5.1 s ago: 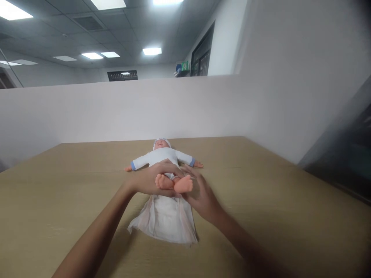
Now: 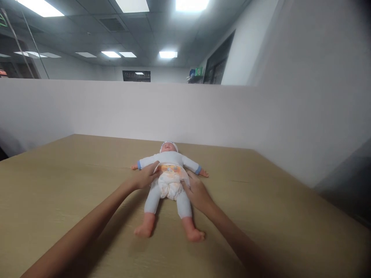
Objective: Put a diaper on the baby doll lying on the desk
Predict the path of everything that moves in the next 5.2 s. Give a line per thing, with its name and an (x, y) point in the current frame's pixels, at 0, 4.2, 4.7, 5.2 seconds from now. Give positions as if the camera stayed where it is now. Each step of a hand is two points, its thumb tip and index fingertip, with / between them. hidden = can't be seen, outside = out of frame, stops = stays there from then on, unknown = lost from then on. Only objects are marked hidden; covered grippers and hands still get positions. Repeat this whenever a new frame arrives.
white disposable diaper: (171, 181) (171, 193) stops
left hand: (163, 172)/(158, 173) (159, 170)/(161, 176) (150, 166)/(150, 169) (183, 184)/(185, 186)

